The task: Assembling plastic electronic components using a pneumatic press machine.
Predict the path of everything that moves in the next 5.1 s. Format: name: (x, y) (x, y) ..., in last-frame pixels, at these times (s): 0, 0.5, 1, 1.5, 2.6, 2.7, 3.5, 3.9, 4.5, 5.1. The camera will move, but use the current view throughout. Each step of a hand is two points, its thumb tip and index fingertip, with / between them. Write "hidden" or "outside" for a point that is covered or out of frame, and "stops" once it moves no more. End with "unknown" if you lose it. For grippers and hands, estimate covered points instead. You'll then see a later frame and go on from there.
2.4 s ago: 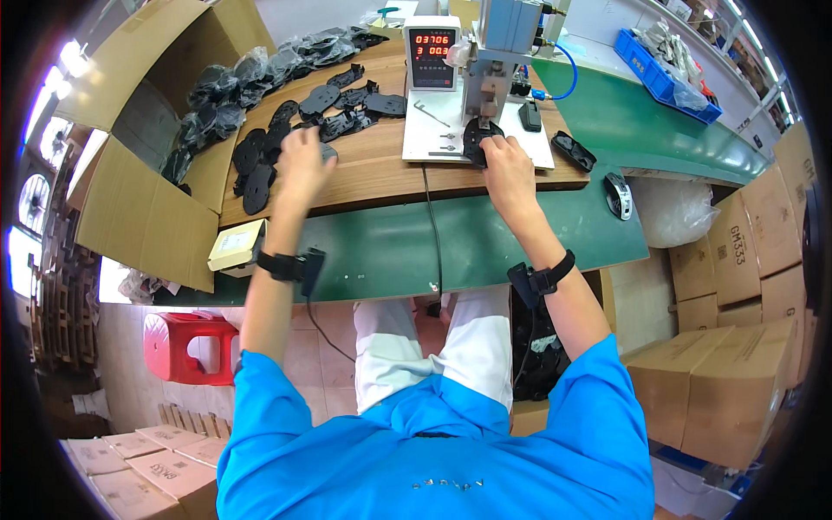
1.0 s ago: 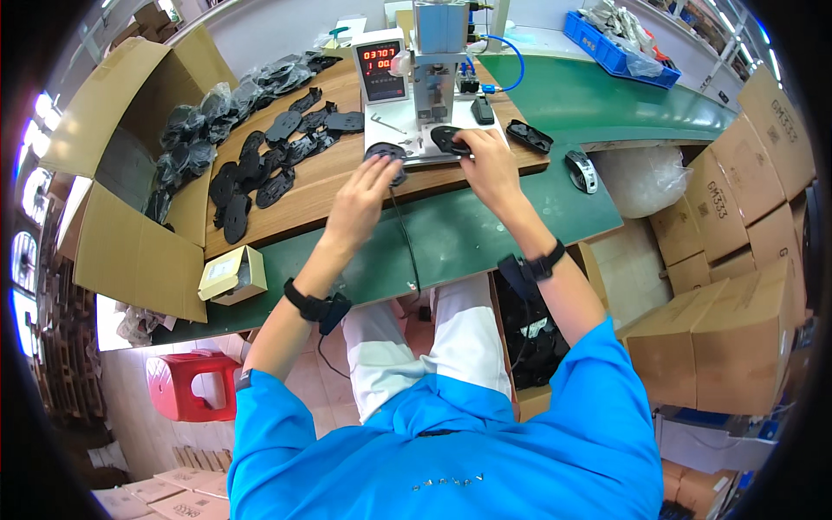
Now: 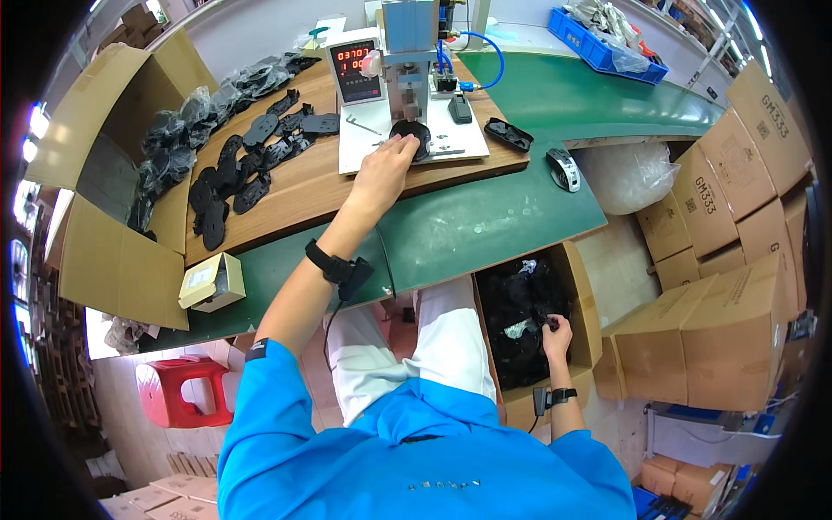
black oval plastic plate: (410, 139) (412, 142) (410, 142) (412, 138) (414, 142) (415, 142) (412, 142) (410, 143) (529, 280) (540, 315)
black oval plastic plate: (252, 192) (252, 192) (252, 192) (252, 192) (269, 204) (272, 204) (290, 226) (287, 223) (407, 142) (409, 142)
left hand: (400, 163)/(410, 148) (400, 167)/(417, 147) (399, 166)/(415, 137) (403, 168)/(417, 120) (292, 224)/(279, 199) (292, 228)/(280, 202) (296, 253)/(296, 225) (294, 246)/(298, 220) (399, 166)/(421, 145) (402, 167)/(423, 144)
right hand: (547, 324)/(550, 315) (539, 322)/(543, 314) (494, 278)/(495, 261) (426, 160)/(420, 149) (426, 156)/(414, 149) (425, 155)/(414, 149) (424, 154)/(413, 151) (422, 156)/(411, 151) (536, 285)/(537, 281) (539, 319)/(544, 310)

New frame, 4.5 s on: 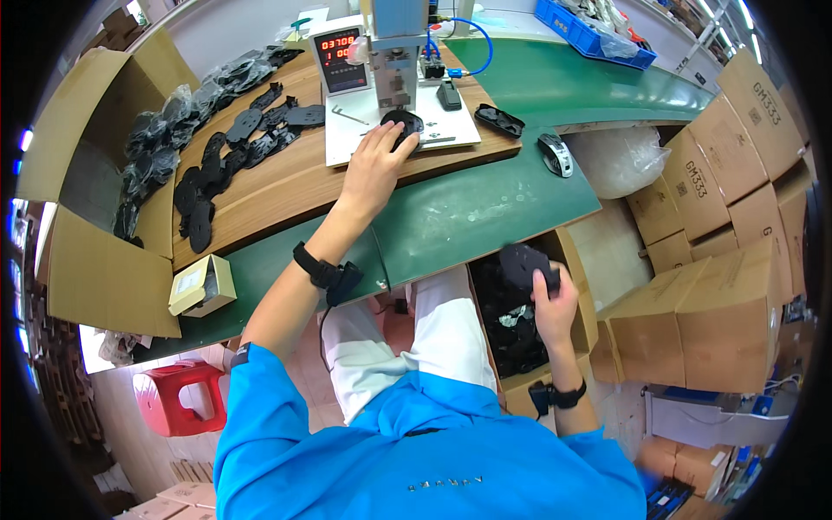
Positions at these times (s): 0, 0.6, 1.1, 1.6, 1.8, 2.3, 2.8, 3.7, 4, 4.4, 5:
black oval plastic plate: (526, 268) (536, 302) hidden hidden hidden hidden hidden hidden hidden hidden hidden
black oval plastic plate: (400, 130) (401, 130) (404, 131) (402, 130) (401, 130) (403, 131) (400, 132) (539, 319) (543, 300) hidden hidden
black oval plastic plate: (286, 135) (286, 135) (286, 135) (286, 135) (283, 131) (290, 162) (303, 195) (404, 128) (410, 126) (401, 131) (408, 132)
left hand: (391, 155)/(414, 133) (394, 156)/(415, 132) (388, 155)/(411, 114) (343, 137)/(336, 104) (290, 137)/(268, 119) (288, 175)/(290, 156) (304, 223)/(310, 197) (397, 155)/(416, 134) (396, 157)/(419, 135) (387, 155)/(408, 118) (377, 159)/(375, 120)
right hand: (535, 273)/(535, 269) (536, 306)/(540, 297) (443, 195)/(443, 163) (422, 148)/(415, 140) (423, 151)/(413, 142) (425, 154)/(415, 142) (422, 149)/(412, 141) (535, 322)/(537, 314) (541, 310)/(550, 294) (450, 209)/(448, 179) (418, 156)/(413, 139)

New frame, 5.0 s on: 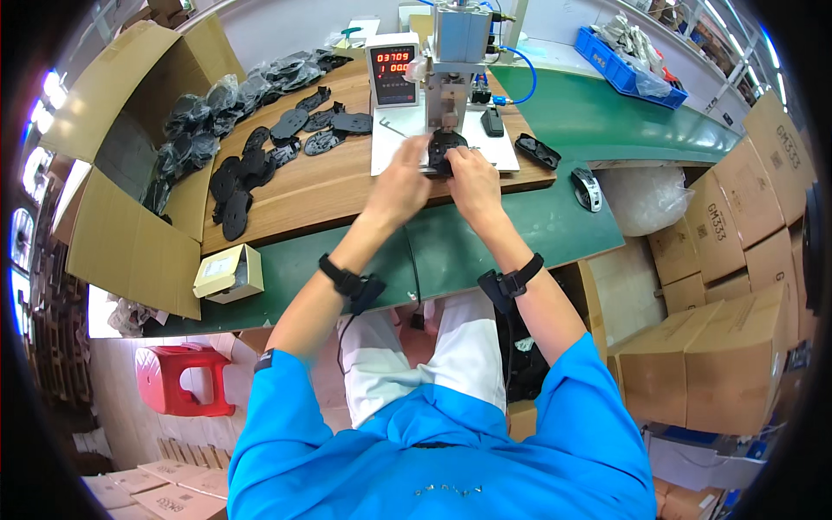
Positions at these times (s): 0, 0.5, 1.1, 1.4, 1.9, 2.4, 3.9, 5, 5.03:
black oval plastic plate: (446, 151) (443, 151) (444, 150) (444, 149) (444, 150) (510, 295) hidden hidden hidden
black oval plastic plate: (352, 123) (352, 123) (340, 162) (347, 148) (377, 163) (441, 146) stops
black oval plastic plate: (324, 142) (305, 165) (310, 171) (313, 175) (313, 175) (313, 175) (313, 175) (309, 188) (309, 188)
left hand: (414, 174)/(415, 135) (339, 185)/(317, 156) (337, 156)/(310, 127) (343, 147)/(333, 127) (368, 179)/(376, 158) (427, 173)/(452, 157) (433, 177)/(443, 128) (329, 196)/(319, 176) (329, 194)/(319, 175)
right hand: (453, 175)/(450, 157) (455, 177)/(448, 159) (455, 166)/(448, 162) (453, 166)/(447, 161) (454, 168)/(450, 160) (512, 310)/(516, 293) (459, 186)/(456, 158) (454, 164)/(445, 158) (455, 163)/(445, 157)

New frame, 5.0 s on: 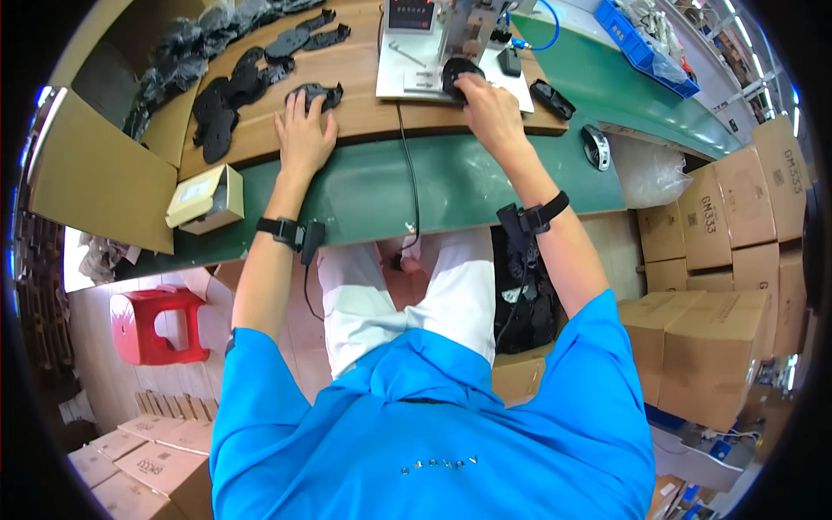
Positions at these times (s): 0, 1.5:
left hand: (329, 116)/(320, 95) (311, 113)/(317, 94)

